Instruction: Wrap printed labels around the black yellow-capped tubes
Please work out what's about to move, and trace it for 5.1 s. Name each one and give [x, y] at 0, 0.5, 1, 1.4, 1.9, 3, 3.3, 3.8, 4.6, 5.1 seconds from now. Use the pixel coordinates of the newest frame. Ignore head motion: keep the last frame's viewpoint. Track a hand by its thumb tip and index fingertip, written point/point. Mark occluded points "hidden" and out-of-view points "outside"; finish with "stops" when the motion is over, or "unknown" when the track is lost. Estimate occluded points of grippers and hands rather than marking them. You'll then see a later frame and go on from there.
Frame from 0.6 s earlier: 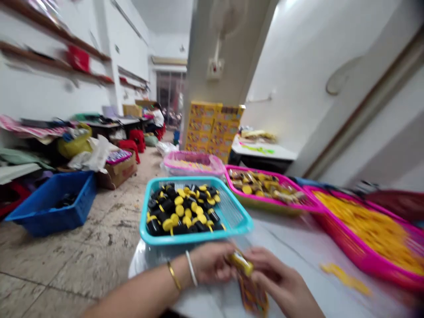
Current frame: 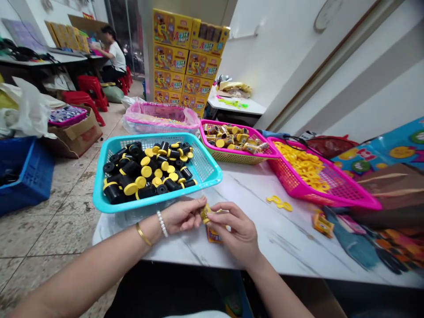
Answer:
labelled yellow-capped tube: [205, 213] [207, 206] [258, 145] hidden hidden hidden hidden hidden hidden hidden
yellow printed label sleeve: hidden hidden hidden hidden hidden [195, 240] [189, 243] [185, 243] [158, 235] [156, 230]
left hand: [210, 194]/[202, 219] [206, 187]/[200, 219] [209, 199]/[210, 208] [218, 207]/[210, 212] [214, 207]/[207, 209] [186, 241]/[178, 232] [180, 247]/[182, 247] [179, 243]/[176, 246] [160, 234]/[156, 236] [153, 229]/[157, 232]
right hand: [212, 219]/[209, 216] [215, 214]/[204, 203] [254, 153]/[259, 146] [249, 144]/[252, 137] [254, 159]/[251, 153] [199, 230]/[202, 249] [195, 235]/[199, 257] [191, 239]/[192, 256] [161, 216]/[161, 221] [115, 197]/[122, 178]

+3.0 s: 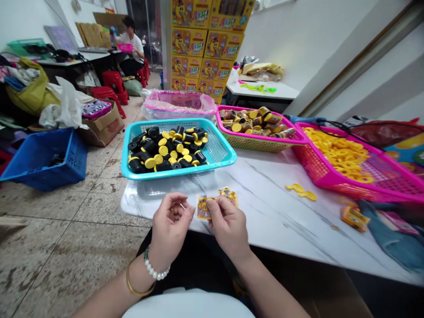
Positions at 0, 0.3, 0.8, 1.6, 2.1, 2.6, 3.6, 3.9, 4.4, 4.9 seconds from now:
black yellow-capped tube: hidden hidden hidden hidden hidden [154, 170] [168, 199] [171, 208] [183, 203] [194, 211]
yellow printed label sleeve: [205, 208] [199, 209] [195, 209] [172, 199] [170, 198] [143, 183] [161, 199] [168, 208] [181, 203] [193, 211]
left hand: [196, 207]/[189, 201] [190, 209]/[192, 212] [190, 207]/[187, 211] [173, 198]/[170, 203] [168, 194]/[171, 201] [137, 182]/[143, 186] [149, 197]/[158, 190] [177, 210]/[179, 203] [187, 201]/[189, 197] [192, 201]/[189, 212]
right hand: [208, 200]/[211, 218] [204, 203]/[207, 223] [201, 205]/[201, 221] [174, 183]/[174, 188] [137, 169]/[143, 154] [156, 176]/[154, 164] [170, 207]/[167, 190] [178, 216]/[170, 198] [188, 206]/[191, 197] [197, 211]/[192, 202]

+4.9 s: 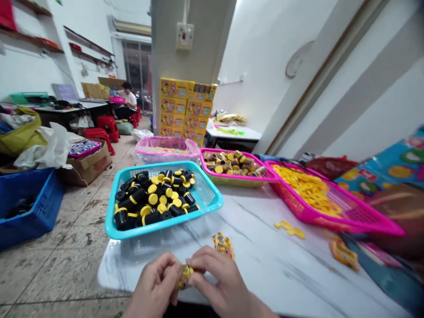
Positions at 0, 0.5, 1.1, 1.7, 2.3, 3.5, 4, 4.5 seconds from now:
black yellow-capped tube: [184, 276] [201, 291] [222, 236] [215, 238] [215, 239] [237, 160] [247, 167] [261, 176]
yellow printed label sleeve: [183, 276] [198, 287] [219, 234] [214, 236] [214, 238] [235, 160] [245, 167] [259, 175]
left hand: [181, 262]/[179, 276] [203, 289]/[192, 276] [231, 236]/[223, 233] [223, 230]/[215, 236] [215, 221]/[213, 241] [217, 227]/[219, 238] [219, 230]/[216, 235] [213, 243]/[210, 250]
right hand: [187, 276]/[181, 264] [208, 312]/[207, 284] [231, 245]/[230, 232] [221, 238]/[222, 237] [219, 240]/[219, 238] [235, 159]/[237, 157] [251, 169]/[249, 167] [224, 250]/[225, 257]

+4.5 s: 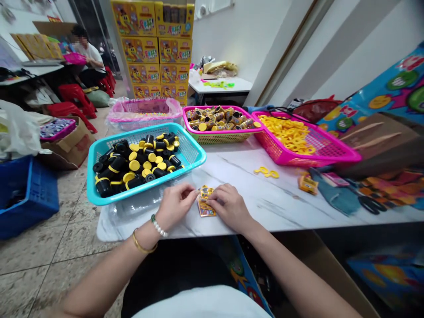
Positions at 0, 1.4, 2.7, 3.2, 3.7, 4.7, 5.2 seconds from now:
black yellow-capped tube: hidden hidden [169, 202] [171, 203] [176, 209] [167, 222] [165, 218]
yellow printed label sleeve: [205, 195] [161, 227] [154, 206] [157, 207] [160, 212] [165, 222] [163, 218]
left hand: [199, 194]/[197, 200] [156, 229]/[160, 225] [150, 203]/[151, 205] [152, 203]/[154, 205] [147, 207]/[154, 205] [169, 225]/[169, 213] [161, 217]/[164, 211]
right hand: [210, 198]/[211, 203] [166, 219]/[170, 232] [170, 207]/[166, 192] [166, 210]/[171, 197] [170, 216]/[173, 205] [174, 225]/[174, 218] [173, 223]/[171, 213]

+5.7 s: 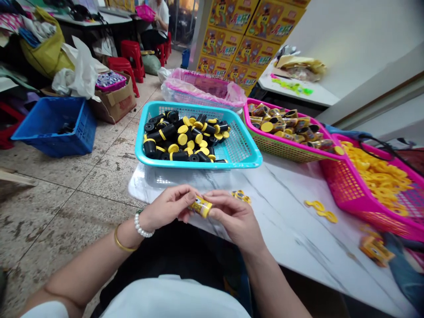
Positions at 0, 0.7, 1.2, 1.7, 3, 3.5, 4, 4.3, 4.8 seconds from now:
black yellow-capped tube: [201, 206] [200, 202] [207, 206] [318, 117] hidden hidden hidden hidden hidden
yellow printed label sleeve: [199, 205] [199, 201] [207, 205] [317, 115] hidden hidden hidden hidden hidden
black yellow-capped tube: hidden hidden hidden hidden [238, 136] [211, 176] stops
yellow printed label sleeve: hidden hidden hidden hidden [236, 198] [200, 201] [203, 213] [201, 217] [192, 214]
left hand: [201, 193]/[203, 201] [206, 190]/[198, 205] [212, 190]/[207, 210] [225, 196]/[220, 197] [230, 199]/[228, 203] [193, 204]/[198, 201] [191, 210]/[194, 218] [191, 213]/[193, 216] [184, 211]/[183, 213]
right hand: [207, 209]/[207, 199] [206, 209]/[208, 202] [213, 212]/[213, 209] [304, 128]/[307, 117] [244, 143]/[249, 132] [226, 201]/[225, 195] [213, 205]/[212, 225] [209, 209]/[209, 229] [202, 206]/[202, 225]

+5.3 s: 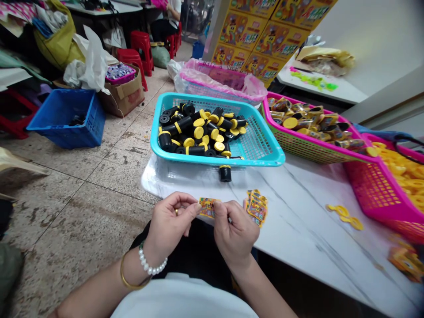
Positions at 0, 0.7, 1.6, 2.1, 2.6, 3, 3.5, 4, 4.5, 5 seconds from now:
black yellow-capped tube: [225, 173] [225, 173] [225, 172] [226, 200] [228, 204] [231, 198] [224, 199] [251, 200] [256, 191] [238, 186]
yellow printed label sleeve: [208, 208] [209, 205] [203, 207] [201, 198] [209, 193] [217, 198] [215, 192] [243, 191] [256, 182] [245, 181]
left hand: [202, 205]/[196, 206] [204, 206]/[197, 204] [202, 207]/[193, 204] [194, 199]/[195, 200] [212, 193]/[200, 191] [223, 197]/[215, 202] [218, 187]/[210, 194] [243, 190]/[232, 185] [280, 191]/[266, 180] [255, 182]/[251, 177]
right hand: [217, 202]/[216, 219] [218, 205]/[214, 212] [223, 174]/[229, 182] [226, 202]/[225, 189] [239, 208]/[241, 201] [240, 199]/[244, 196] [228, 203]/[238, 195] [252, 204]/[274, 195] [269, 194]/[279, 182] [253, 190]/[257, 181]

